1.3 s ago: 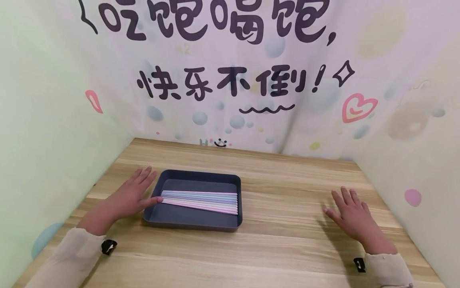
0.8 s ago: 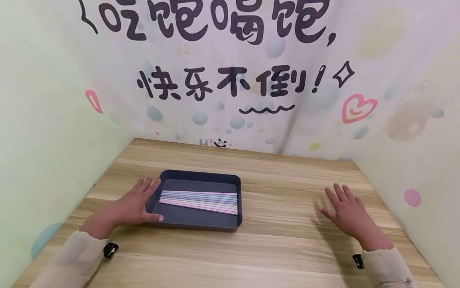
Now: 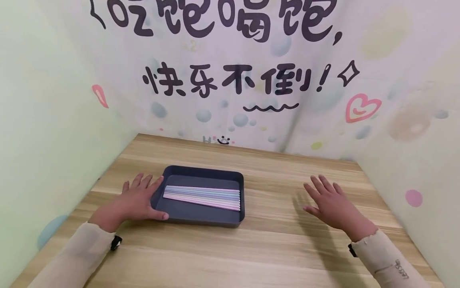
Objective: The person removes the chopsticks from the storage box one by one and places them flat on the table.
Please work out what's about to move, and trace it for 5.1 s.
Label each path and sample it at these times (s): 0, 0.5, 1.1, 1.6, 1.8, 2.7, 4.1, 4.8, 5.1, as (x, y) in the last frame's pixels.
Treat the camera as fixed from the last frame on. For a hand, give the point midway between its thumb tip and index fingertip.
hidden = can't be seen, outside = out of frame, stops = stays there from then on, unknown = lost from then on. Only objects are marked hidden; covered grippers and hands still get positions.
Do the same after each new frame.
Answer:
right hand: (303, 197) (286, 195) (261, 194) (240, 195) (232, 196) (206, 194) (204, 186) stops

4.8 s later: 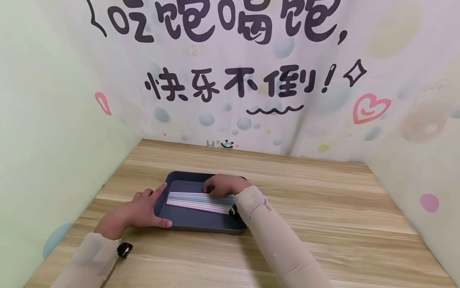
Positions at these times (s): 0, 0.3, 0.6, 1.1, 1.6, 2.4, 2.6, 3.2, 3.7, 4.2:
pink chopstick: (206, 194) (206, 194) (206, 193) (206, 194) (206, 192) (207, 192) (207, 192) (206, 185) (216, 186) (243, 188)
right hand: (208, 195) (207, 195) (206, 195) (207, 192) (205, 191) (204, 191) (205, 190) (206, 185) (217, 185) (244, 187)

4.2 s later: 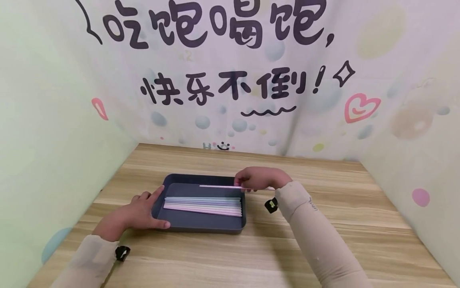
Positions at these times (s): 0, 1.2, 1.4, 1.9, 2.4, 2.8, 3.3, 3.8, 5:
pink chopstick: (239, 188) (284, 200) (286, 204) (288, 215) (288, 221) (289, 224) (289, 225) (290, 240) (294, 252)
right hand: (240, 187) (283, 201) (285, 204) (287, 213) (288, 219) (289, 221) (288, 223) (288, 224) (295, 247)

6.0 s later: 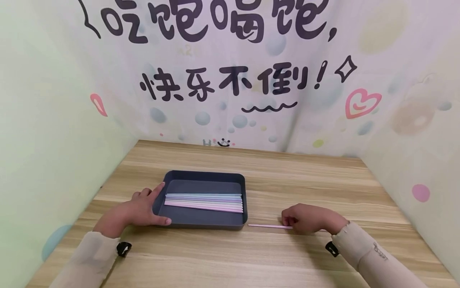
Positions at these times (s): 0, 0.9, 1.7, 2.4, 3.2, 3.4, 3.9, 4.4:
right hand: (291, 225) (283, 214) (238, 197) (211, 196) (206, 193) stops

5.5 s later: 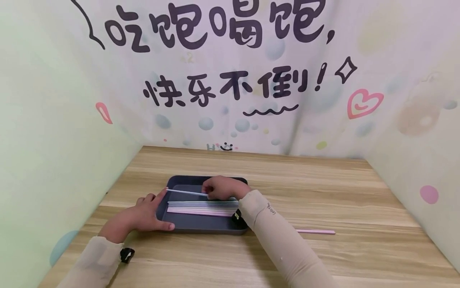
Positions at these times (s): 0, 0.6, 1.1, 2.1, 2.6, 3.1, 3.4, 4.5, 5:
light blue chopstick: (206, 194) (205, 189) (215, 185) (265, 195) (288, 205) (291, 217) (291, 221) (291, 224) (291, 225)
right hand: (206, 196) (205, 190) (216, 187) (266, 195) (288, 204) (292, 214) (291, 219) stops

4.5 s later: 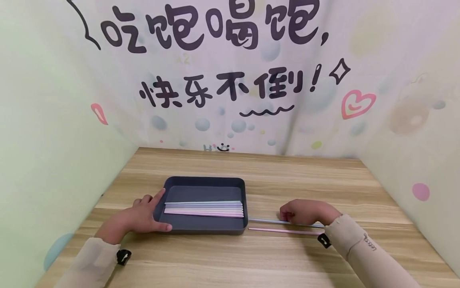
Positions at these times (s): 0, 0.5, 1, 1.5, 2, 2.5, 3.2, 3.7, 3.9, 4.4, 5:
right hand: (288, 219) (289, 220) (288, 221) (286, 215) (267, 204) (243, 197) (212, 191) (204, 194) (203, 197) (201, 201) (202, 201)

